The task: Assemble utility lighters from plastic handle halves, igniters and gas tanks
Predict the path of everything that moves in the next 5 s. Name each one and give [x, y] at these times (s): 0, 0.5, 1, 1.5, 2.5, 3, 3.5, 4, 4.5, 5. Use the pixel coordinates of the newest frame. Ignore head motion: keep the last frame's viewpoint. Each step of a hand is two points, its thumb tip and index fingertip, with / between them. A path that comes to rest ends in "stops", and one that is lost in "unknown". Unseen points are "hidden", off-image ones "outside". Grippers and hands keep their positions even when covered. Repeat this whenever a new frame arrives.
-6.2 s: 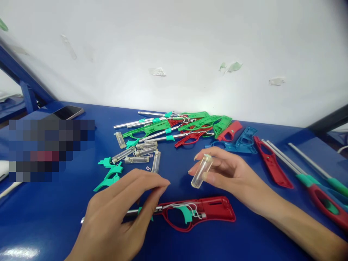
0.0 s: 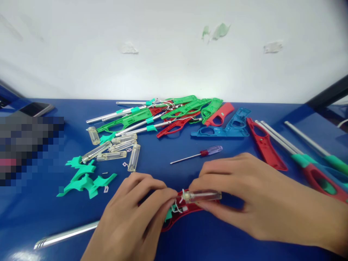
clear plastic gas tank: [203, 196] [201, 198] [196, 196] [190, 193] [185, 194] [186, 191] [186, 192] [186, 192] [188, 191] [191, 190]
red lighter body with metal barrel and green trigger: [178, 207] [177, 209] [176, 208] [174, 209] [170, 209] stops
left hand: [163, 195]/[178, 197] [163, 197]/[178, 194] [162, 202]/[177, 200] [160, 195]/[173, 200] [162, 193]/[173, 196] [157, 194]/[170, 198] [159, 193]/[172, 196] [160, 195]/[173, 198] [144, 194]/[166, 189] [150, 196]/[171, 192]

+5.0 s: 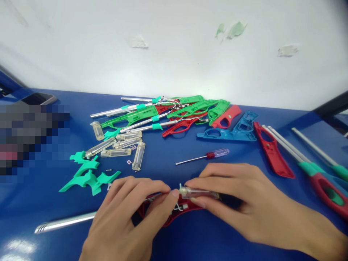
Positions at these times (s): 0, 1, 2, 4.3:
red lighter body with metal barrel and green trigger: [175, 209] [174, 205] [175, 199] [159, 207]
left hand: [156, 197]/[177, 194] [173, 206]/[178, 190] [171, 204]/[182, 200] [119, 221]/[129, 201]
right hand: [195, 197]/[183, 198] [199, 194]/[185, 191] [197, 193]/[183, 194] [204, 205]/[165, 208]

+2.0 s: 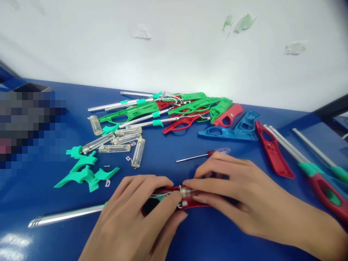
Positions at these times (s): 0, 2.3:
red lighter body with metal barrel and green trigger: [175, 197] [159, 204]
left hand: [171, 202]/[183, 198] [117, 218]/[127, 199]
right hand: [197, 192]/[183, 192] [204, 203]/[165, 205]

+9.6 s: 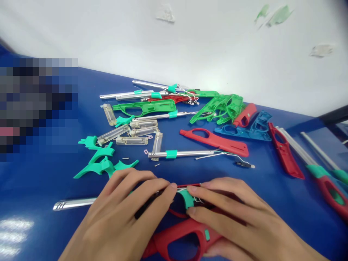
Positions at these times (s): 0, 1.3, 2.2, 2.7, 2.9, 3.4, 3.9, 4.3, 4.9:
red lighter body with metal barrel and green trigger: [184, 197] [185, 199] [184, 198] [184, 199] [184, 200] [186, 195] [186, 206] [186, 206] [183, 205]
red handle cover half with green switch: [188, 236] [190, 241] [192, 240] [191, 239] [191, 239] [216, 218] [197, 203] [196, 202] [192, 202]
right hand: [202, 238]/[188, 215] [210, 242]/[189, 220] [209, 239]/[190, 220] [210, 236]/[190, 218] [208, 243]/[189, 217] [203, 213]/[193, 184] [208, 211]/[201, 186] [209, 210]/[199, 185] [205, 210]/[195, 185]

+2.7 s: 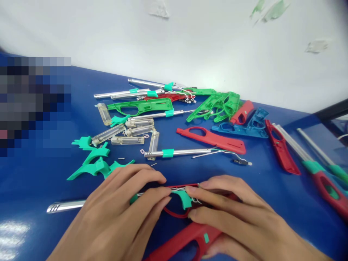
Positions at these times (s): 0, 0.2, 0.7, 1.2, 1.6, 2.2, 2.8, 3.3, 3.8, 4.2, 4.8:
red lighter body with metal barrel and green trigger: [181, 198] [181, 199] [183, 194] [183, 205] [183, 205] [180, 205] [182, 208] [186, 208] [191, 214] [186, 216] [184, 210]
red handle cover half with green switch: [188, 239] [189, 238] [213, 217] [194, 202] [193, 201] [189, 201] [191, 203] [196, 201] [201, 209] [196, 211] [195, 200]
left hand: [154, 198]/[173, 196] [153, 198]/[171, 197] [156, 201]/[175, 202] [144, 205]/[166, 189] [128, 201]/[163, 195] [133, 195]/[164, 198] [147, 228]/[165, 203] unknown
right hand: [207, 234]/[187, 217] [206, 241]/[186, 216] [200, 212]/[190, 182] [205, 209]/[198, 184] [206, 208]/[196, 183] [202, 209]/[192, 184] [203, 216]/[193, 193] [204, 217]/[199, 198] [216, 219]/[202, 203] [223, 215]/[203, 201] [212, 210]/[209, 197]

